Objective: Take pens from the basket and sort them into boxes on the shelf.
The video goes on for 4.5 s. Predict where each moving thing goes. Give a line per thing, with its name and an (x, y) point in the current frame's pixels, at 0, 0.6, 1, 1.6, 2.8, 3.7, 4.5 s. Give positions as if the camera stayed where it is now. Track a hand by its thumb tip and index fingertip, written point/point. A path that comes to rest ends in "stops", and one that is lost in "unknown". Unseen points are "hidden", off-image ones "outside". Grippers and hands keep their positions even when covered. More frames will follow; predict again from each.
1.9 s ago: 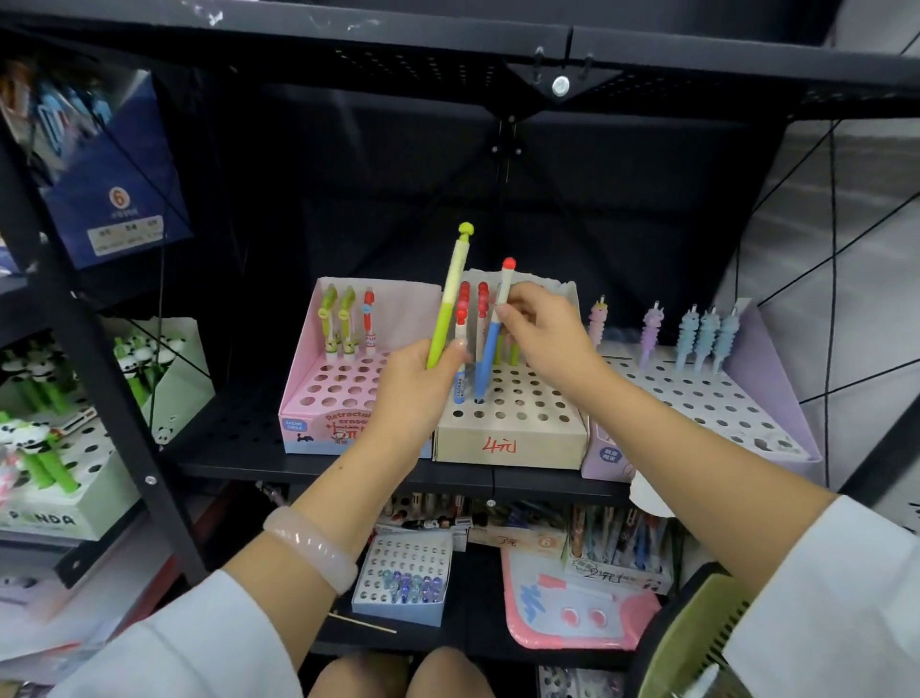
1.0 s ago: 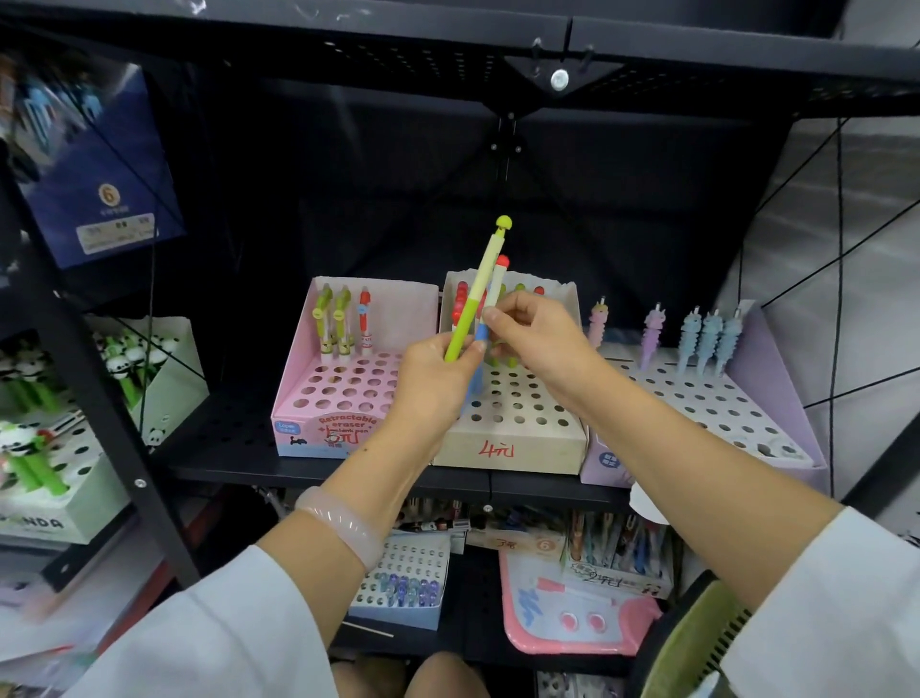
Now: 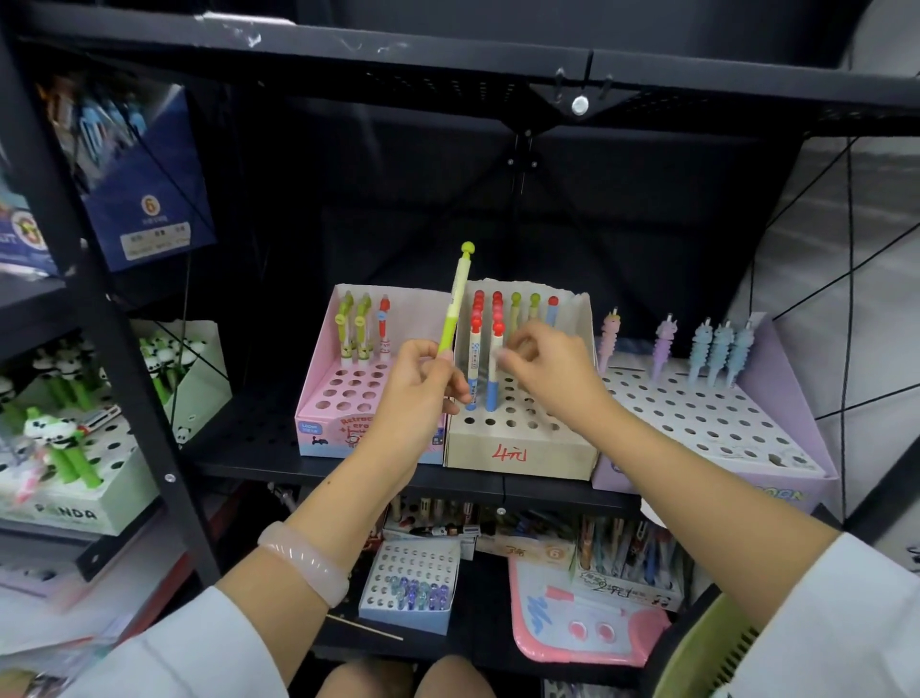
green mushroom-top pen: (457, 298) (558, 304) (527, 314) (529, 336) stops
red and light blue pen: hidden hidden hidden hidden outside outside (882, 665)
left hand: (446, 350)/(452, 354) (451, 358)/(451, 326) (450, 377)/(446, 345) (477, 398)/(477, 364) outside/(715, 687) outside/(719, 692) outside/(733, 671)
right hand: (493, 346)/(501, 345) (559, 289)/(559, 300) (523, 302)/(530, 312) (536, 365)/(529, 359) outside outside (747, 694)/(741, 673)

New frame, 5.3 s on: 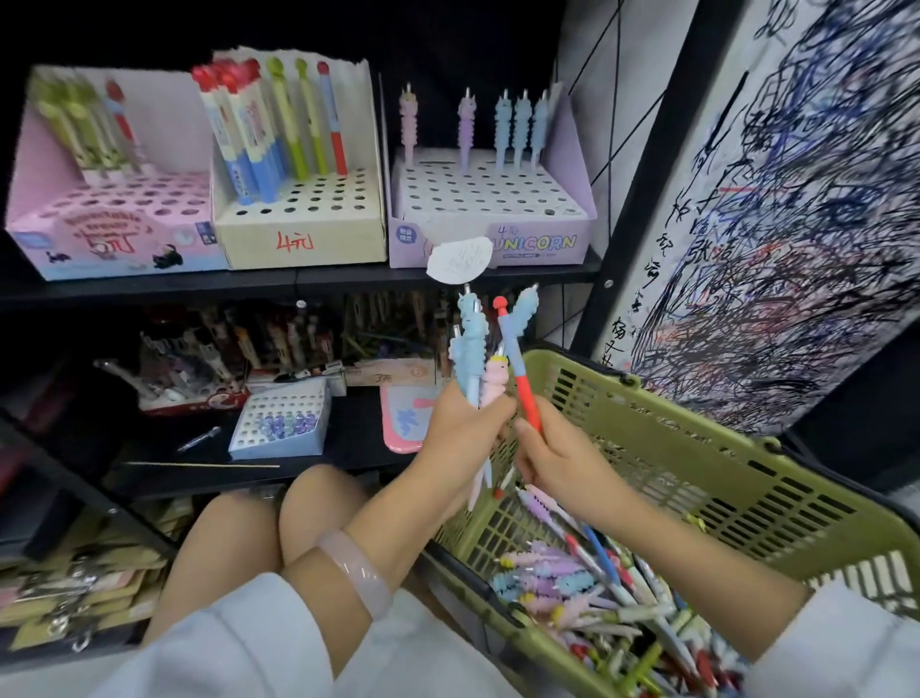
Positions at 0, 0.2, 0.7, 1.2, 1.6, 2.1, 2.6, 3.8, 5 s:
blue unicorn pen: (520, 319) (510, 306) (524, 310) (487, 154) (528, 68) (523, 86) (504, 126) (498, 110) (498, 110)
blue unicorn pen: (470, 319) (452, 309) (460, 314) (373, 200) (377, 66) (403, 25) (426, 44) (531, 94) (512, 107)
red and light blue pen: (516, 363) (504, 362) (499, 401) (392, 310) (392, 178) (411, 137) (421, 145) (409, 131) (381, 20)
pink unicorn pen: (490, 396) (481, 390) (475, 394) (377, 293) (375, 175) (396, 131) (406, 141) (394, 132) (285, 148)
blue unicorn pen: (459, 363) (443, 353) (445, 353) (354, 251) (352, 118) (373, 82) (384, 93) (373, 89) (252, 92)
blue unicorn pen: (473, 354) (459, 350) (459, 356) (355, 244) (354, 104) (374, 71) (386, 83) (376, 78) (257, 85)
left hand: (505, 404)/(507, 399) (500, 395)/(501, 389) (493, 397)/(499, 382) (398, 295)/(399, 291) (401, 163)/(405, 163) (420, 126)/(418, 115) (427, 140)/(428, 128) (417, 129)/(414, 113) (312, 117)/(302, 128)
right hand: (513, 412)/(497, 404) (495, 418)/(498, 356) (507, 322)/(480, 338) (486, 146)/(477, 161) (528, 67)/(526, 76) (519, 89)/(523, 95) (503, 140)/(507, 149) (535, 73)/(549, 73) outside

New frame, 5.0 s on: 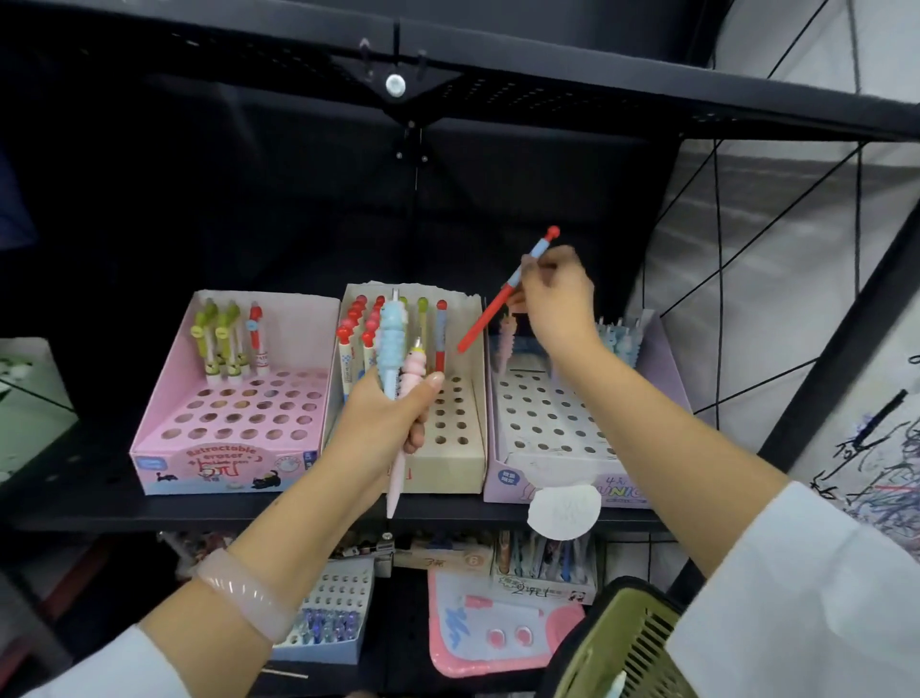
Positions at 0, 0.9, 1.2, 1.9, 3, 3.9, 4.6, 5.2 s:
red and light blue pen: (509, 288) (459, 339) (453, 332) stops
pink unicorn pen: (408, 400) (406, 401) (414, 397) (543, 319) (522, 343) stops
blue unicorn pen: (387, 348) (378, 363) (384, 351) (444, 351) (456, 356) (647, 333) (642, 349) (638, 355)
blue unicorn pen: (392, 343) (389, 355) (392, 348) (432, 347) (433, 350) (502, 355) (510, 364) (515, 365)
left hand: (437, 371)/(425, 378) (409, 378)/(419, 369) (419, 367)/(428, 362) (451, 357)/(459, 358) (451, 359)/(462, 357) (509, 369)/(519, 379) (511, 380)/(517, 378) (518, 382)/(523, 379)
right hand: (529, 252)/(526, 264) (460, 334)/(468, 334) (415, 343)/(414, 377) (556, 285)/(564, 291) (526, 318)/(527, 314) (657, 303)/(667, 303) (650, 335)/(657, 339) (511, 352)/(502, 355)

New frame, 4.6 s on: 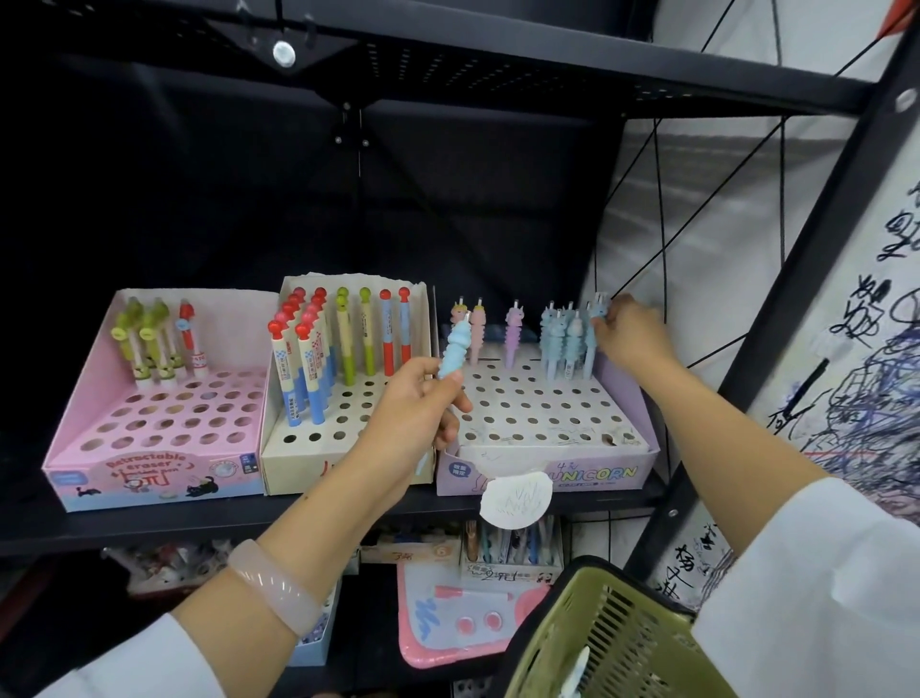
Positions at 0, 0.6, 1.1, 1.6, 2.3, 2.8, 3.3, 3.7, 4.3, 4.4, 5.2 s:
blue unicorn pen: (454, 353) (458, 353) (578, 332) (562, 348) (559, 356) stops
pink unicorn pen: hidden hidden hidden hidden hidden hidden outside outside outside outside (597, 630)
bunch of assorted pens: hidden hidden hidden hidden hidden hidden hidden outside (619, 694) (614, 684) outside
left hand: (454, 368)/(461, 366) (461, 370)/(466, 367) (451, 377)/(459, 342) (448, 386)/(453, 349) (555, 687)/(572, 649) outside/(578, 678) outside/(575, 680) outside/(574, 683) outside/(609, 664) outside/(620, 666) (562, 629)/(589, 630)
right hand: (599, 316)/(608, 321) (452, 340)/(443, 344) (582, 298)/(586, 290) (559, 346)/(565, 337) outside/(589, 695) outside outside outside (599, 668)/(596, 669) (593, 654)/(592, 663) (565, 659)/(551, 654)

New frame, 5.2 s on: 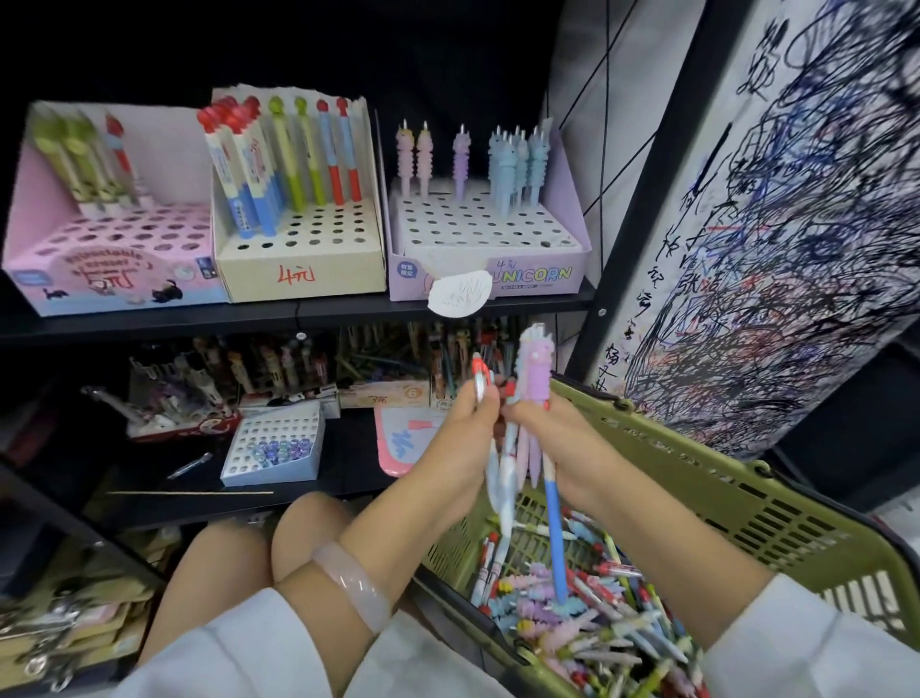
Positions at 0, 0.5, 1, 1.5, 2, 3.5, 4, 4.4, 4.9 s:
purple unicorn pen: (538, 381) (502, 382) (523, 390) (568, 349) (508, 355) (436, 85) (467, 106) (471, 127) (462, 143)
blue and white pen with pink top: (552, 511) (547, 505) (547, 510) (552, 458) (507, 482) (328, 276) (356, 248) stops
pink unicorn pen: (525, 381) (513, 381) (501, 380) (549, 336) (491, 351) (310, 136) (337, 122) (334, 128) (326, 126)
bunch of assorted pens: (496, 432) (485, 419) (476, 409) (482, 424) (444, 404) (287, 200) (318, 188) stops
left hand: (496, 383)/(518, 381) (485, 362)/(515, 383) (493, 377)/(514, 377) (508, 403)/(526, 400) (478, 393)/(493, 397) (325, 177)/(331, 174) (350, 158)/(357, 159) (348, 163)/(356, 164) (341, 161)/(350, 163)
right hand: (499, 406)/(486, 399) (480, 392)/(471, 383) (487, 398)/(486, 395) (525, 350)/(523, 352) (469, 363)/(452, 371) (456, 83)/(467, 81) (481, 102)/(494, 93) (482, 123)/(504, 108) (491, 144)/(502, 115)

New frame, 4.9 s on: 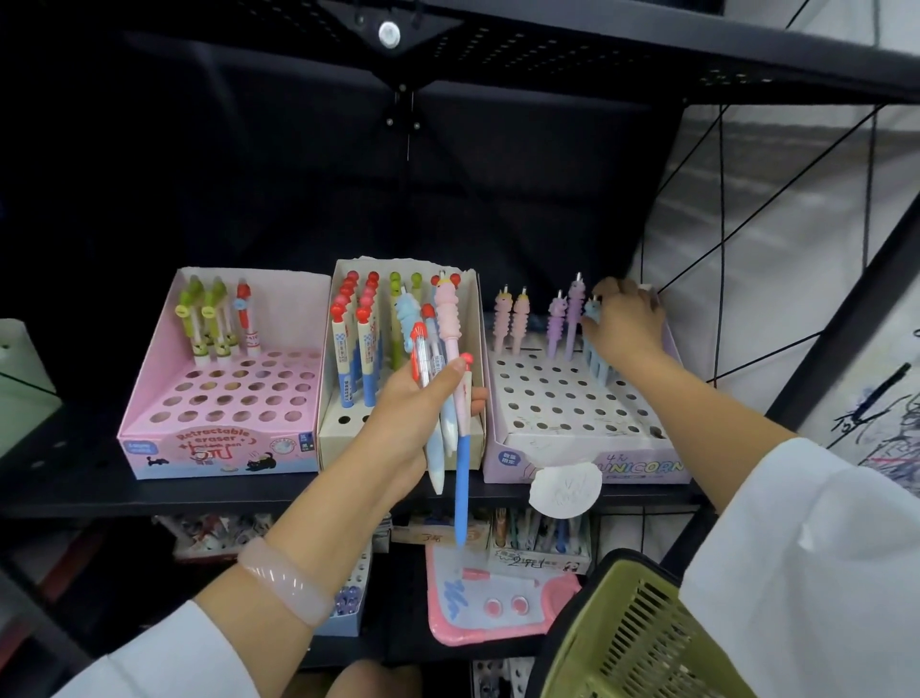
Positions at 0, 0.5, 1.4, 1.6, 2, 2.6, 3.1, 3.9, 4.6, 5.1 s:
blue and white pen with pink top: (464, 449) (459, 447) (448, 291) (367, 324) (341, 342) (338, 373) (336, 370) stops
pink unicorn pen: (448, 319) (439, 326) (391, 383) (285, 385) (251, 390) (251, 385) (362, 359) (551, 298) (536, 311) (528, 314)
bunch of assorted pens: (427, 381) (421, 385) (354, 428) (259, 441) (238, 446) (241, 447) (316, 416) (395, 396) (375, 400) (369, 397)
left hand: (460, 355)/(466, 353) (452, 357)/(461, 355) (385, 423)/(390, 422) (299, 425)/(307, 423) (275, 422)/(279, 419) (276, 417)/(282, 413) (351, 402)/(358, 385) (423, 385)/(427, 371) (409, 390)/(420, 384) (404, 390)/(412, 383)
right hand: (590, 312)/(601, 283) (567, 309)/(555, 293) (473, 228)/(470, 229) (384, 257)/(379, 269) (346, 278)/(345, 287) (319, 361)/(344, 375) (373, 347)/(366, 358) (553, 285)/(563, 301) (539, 302)/(557, 305) (497, 294)/(512, 330)

